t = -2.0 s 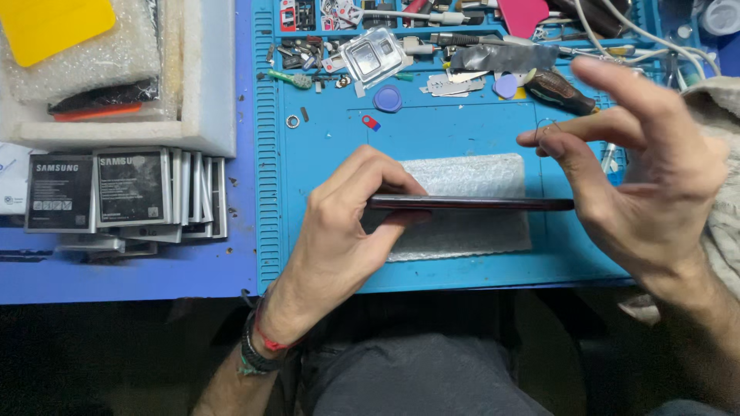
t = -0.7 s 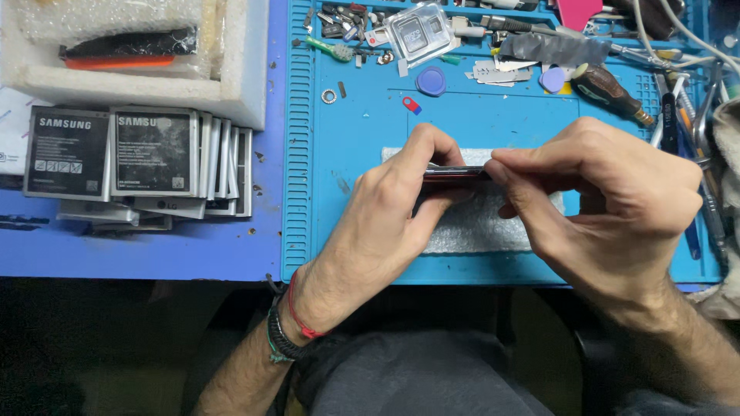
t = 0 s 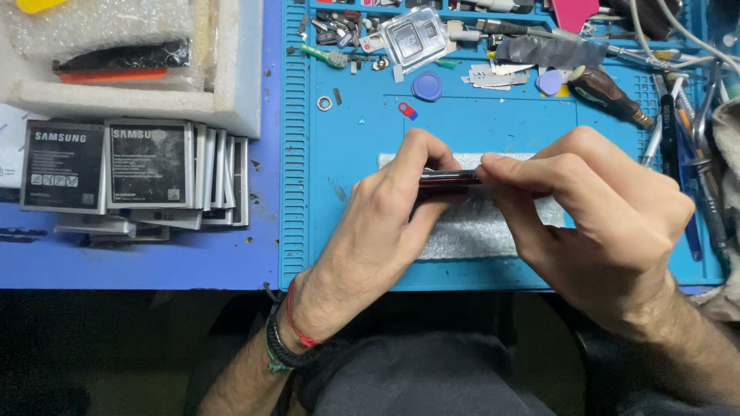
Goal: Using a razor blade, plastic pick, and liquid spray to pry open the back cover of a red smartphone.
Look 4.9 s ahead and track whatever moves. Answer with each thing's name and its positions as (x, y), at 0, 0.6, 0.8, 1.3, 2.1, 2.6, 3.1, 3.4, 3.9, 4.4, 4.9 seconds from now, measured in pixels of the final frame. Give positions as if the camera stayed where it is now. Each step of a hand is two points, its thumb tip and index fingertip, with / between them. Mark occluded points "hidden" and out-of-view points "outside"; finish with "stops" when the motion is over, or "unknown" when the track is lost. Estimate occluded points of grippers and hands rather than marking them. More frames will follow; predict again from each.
red Samsung smartphone: (474, 178) (483, 179) (477, 177) (480, 177) (519, 172) (495, 179) (526, 210) (523, 179) (531, 203) (521, 189) (523, 189)
bent metal paper clip: hidden hidden hidden hidden hidden hidden (488, 72) (459, 101) stops
black SIM tray: hidden hidden hidden hidden hidden hidden hidden hidden hidden (476, 150) (425, 112)
left hand: (444, 194)/(446, 172) (446, 198)/(445, 173) (448, 196)/(445, 174) (451, 196)/(446, 171) (456, 194)/(442, 174) (460, 197)/(445, 172) (476, 230)/(468, 209) (450, 181)/(455, 160) (470, 195)/(462, 194) (439, 128)/(453, 164) (403, 110)/(446, 98)
right hand: (490, 159)/(497, 164) (499, 157)/(512, 162) (492, 156)/(506, 161) (496, 154)/(514, 160) (486, 165)/(505, 172) (510, 157)/(527, 154) (441, 104)/(454, 82) (550, 220)/(523, 149) (541, 216)/(558, 191) (546, 208)/(561, 158) (547, 207)/(560, 156)

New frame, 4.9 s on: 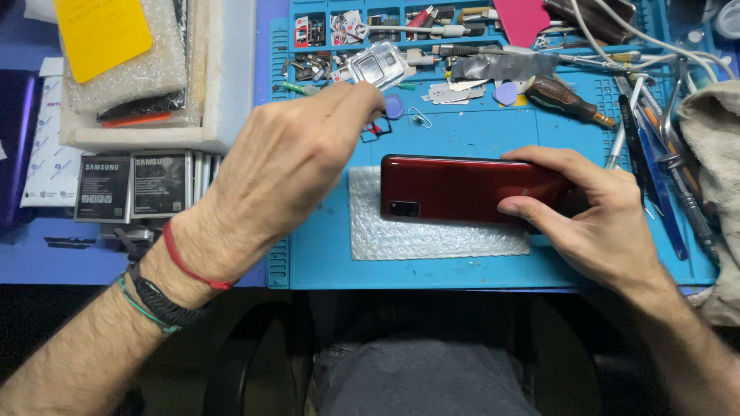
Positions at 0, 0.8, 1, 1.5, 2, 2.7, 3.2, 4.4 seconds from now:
red Samsung smartphone: (480, 191) (484, 206) (483, 205) (479, 205) (485, 209) (515, 145) (431, 175) (454, 207)
black SIM tray: (376, 127) (355, 141) (350, 144) (339, 152) stops
left hand: (345, 126)/(378, 113) (366, 109)/(380, 121) (415, 93)/(403, 119) (338, 115)/(344, 105) (367, 194)/(355, 175) (433, 185)/(439, 137) (418, 235)/(441, 124) (461, 253)/(450, 180)
right hand: (503, 206)/(512, 158) (510, 219)/(521, 171) (508, 222)/(519, 174) (508, 223)/(520, 173) (527, 202)/(532, 179) (512, 202)/(537, 147) (559, 203)/(566, 173) (491, 111)/(491, 75)

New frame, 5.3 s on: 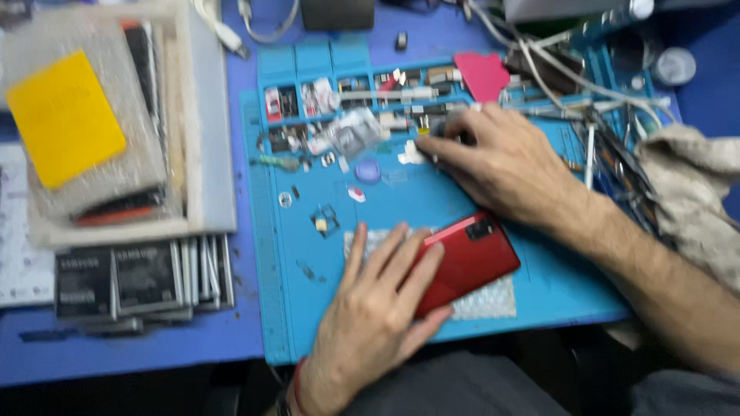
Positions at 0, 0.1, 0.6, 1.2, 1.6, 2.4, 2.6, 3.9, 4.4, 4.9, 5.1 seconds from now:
red Samsung smartphone: (451, 261) (446, 259) (434, 252) (431, 244) (441, 242) (433, 233) (432, 235) (437, 251) stops
double-edge razor blade: hidden hidden hidden (516, 169) (497, 193) (530, 177) (523, 179) (487, 222) (487, 224) (483, 213) (479, 209)
left hand: (451, 307)/(440, 246) (450, 298)/(430, 228) (435, 285)/(424, 208) (446, 284)/(415, 215) (454, 281)/(425, 215) (457, 259)/(395, 215) (465, 273)/(397, 204) (459, 269)/(433, 208) (455, 273)/(435, 209) (454, 282)/(432, 209) (453, 277)/(429, 208)
right hand: (435, 163)/(422, 137) (438, 152)/(423, 138) (417, 151)/(428, 137) (529, 168)/(525, 158) (504, 192)/(507, 187) (527, 185)/(532, 166) (526, 190)/(525, 171) (486, 218)/(490, 212) (485, 220)/(489, 214) (480, 215)/(483, 212) (477, 212)/(479, 212)

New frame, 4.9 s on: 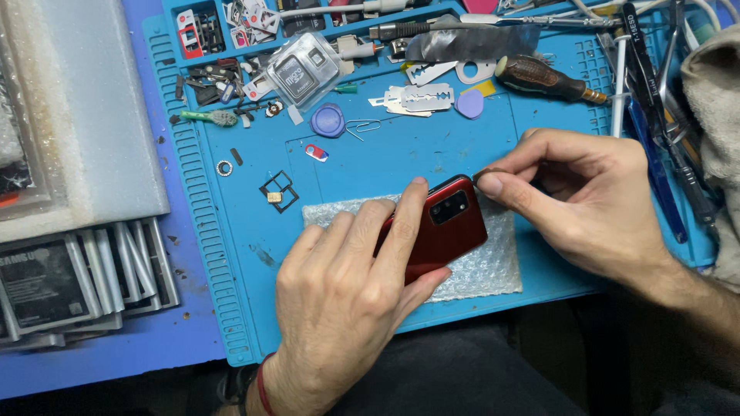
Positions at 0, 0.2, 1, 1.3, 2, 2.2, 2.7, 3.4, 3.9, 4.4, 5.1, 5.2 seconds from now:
red Samsung smartphone: (422, 240) (419, 237) (420, 237) (437, 235) (447, 224) (407, 253) (394, 252) (424, 241) (402, 250) (412, 284) (302, 203) (305, 200)
double-edge razor blade: (486, 177) (479, 171) (479, 191) (557, 135) (486, 217) (468, 215) (515, 150) (504, 151) stops
dark thin plastic pry sheet: (473, 44) (473, 44) (473, 44) (473, 44) (473, 44) (473, 44) (473, 44) (427, 52) (503, 84) (478, 290) (470, 226) (477, 219)
left hand: (450, 268)/(417, 182) (449, 263)/(412, 180) (449, 265)/(413, 181) (458, 249)/(423, 189) (460, 272)/(427, 206) (429, 289)/(368, 212) (405, 320)/(348, 214) (457, 281)/(409, 195) (439, 291)/(372, 215) (431, 322)/(381, 259) (251, 184)/(276, 145) (247, 182)/(272, 139)
right hand: (482, 183)/(486, 177) (478, 177)/(481, 176) (479, 198)/(482, 196) (556, 128)/(565, 128) (486, 226)/(492, 211) (482, 213)/(483, 201) (503, 170)/(514, 127) (443, 60)/(449, 37) (489, 67)/(503, 61) (496, 303)/(484, 276) (464, 240)/(465, 226) (455, 228)/(451, 209)

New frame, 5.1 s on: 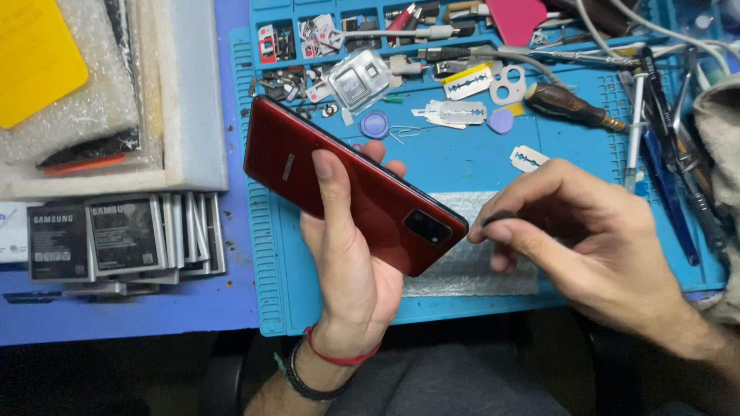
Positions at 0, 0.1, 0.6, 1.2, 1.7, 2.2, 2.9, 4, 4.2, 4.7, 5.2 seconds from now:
red Samsung smartphone: (353, 188) (355, 186) (354, 183) (352, 183) (358, 186) (369, 193) (406, 195) (357, 227) (355, 218) (367, 214) (352, 202)
dark thin plastic pry sheet: (499, 220) (506, 214) (479, 206) (500, 216) (513, 226) (493, 197) (465, 114) (494, 239) (501, 241) (387, 178) (416, 197)
left hand: (319, 164)/(334, 138) (316, 161)/(331, 134) (342, 165)/(340, 136) (364, 169)/(352, 140) (373, 171)/(360, 149) (400, 174)/(398, 164) (462, 205)/(434, 175) (304, 184)/(297, 228) (299, 179)/(294, 228) (338, 180)/(319, 224) (301, 180)/(310, 184)
right hand: (493, 230)/(495, 219) (486, 219)/(484, 204) (479, 202)/(489, 213) (480, 210)/(486, 212) (473, 215)/(492, 224) (446, 186)/(467, 200) (449, 117)/(478, 136) (453, 225)/(463, 227) (473, 234)/(482, 233) (381, 179)/(402, 188) (498, 150)/(498, 153)

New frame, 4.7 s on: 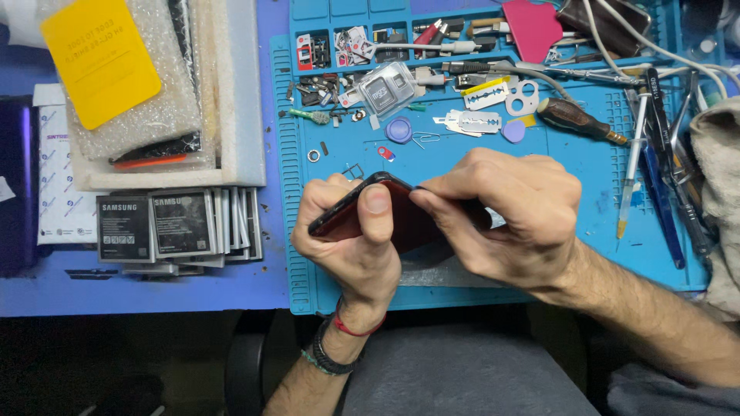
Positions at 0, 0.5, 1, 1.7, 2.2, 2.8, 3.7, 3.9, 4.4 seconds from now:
red Samsung smartphone: (399, 217) (388, 207) (376, 217) (377, 219) (384, 229) (390, 220) (394, 221) (399, 225) (399, 226)
dark thin plastic pry sheet: (419, 188) (440, 203) (458, 216) hidden hidden hidden hidden hidden hidden
left hand: (378, 189)/(356, 223) (349, 189)/(349, 188) (313, 180)/(301, 210) (339, 185)/(319, 215) (351, 188)/(332, 213) (360, 184)/(335, 209) (366, 184)/(346, 212) stops
right hand: (414, 189)/(431, 197) (513, 166)/(513, 169) (458, 220)/(466, 213) (445, 210)/(455, 210) (382, 191)/(400, 188) (475, 219)/(482, 222) (469, 219)/(479, 217) (431, 203)/(446, 200) (421, 203)/(438, 197)

